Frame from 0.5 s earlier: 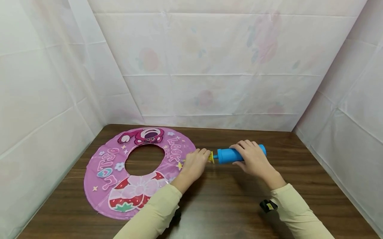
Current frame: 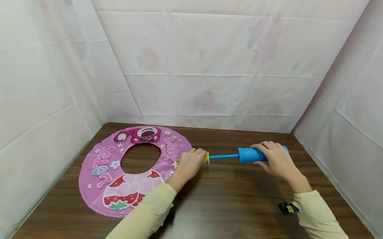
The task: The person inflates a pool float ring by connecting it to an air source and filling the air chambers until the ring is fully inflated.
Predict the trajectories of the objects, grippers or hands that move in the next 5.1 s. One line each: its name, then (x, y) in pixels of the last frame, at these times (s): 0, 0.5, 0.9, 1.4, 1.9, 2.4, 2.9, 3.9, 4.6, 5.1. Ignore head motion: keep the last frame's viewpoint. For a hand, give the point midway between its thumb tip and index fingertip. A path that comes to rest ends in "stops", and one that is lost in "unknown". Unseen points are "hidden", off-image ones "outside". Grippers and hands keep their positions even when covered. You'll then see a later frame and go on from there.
blue and yellow hand pump: (247, 155) (254, 158) (237, 159) (222, 157) (223, 157) (243, 160) (255, 160) (221, 159) (226, 159) (246, 165)
right hand: (249, 155) (257, 158) (236, 160) (218, 158) (221, 158) (244, 161) (257, 162) (217, 160) (224, 160) (248, 166)

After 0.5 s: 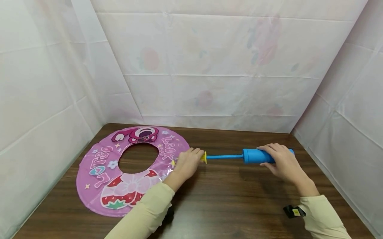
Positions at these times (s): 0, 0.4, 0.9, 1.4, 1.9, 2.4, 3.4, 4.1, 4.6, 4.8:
blue and yellow hand pump: (250, 156) (234, 158) (219, 155) (221, 156) (240, 159) (251, 158) (218, 158) (223, 158) (243, 163) (249, 163)
right hand: (253, 156) (233, 158) (216, 156) (218, 157) (241, 160) (254, 160) (214, 158) (221, 159) (245, 164) (252, 165)

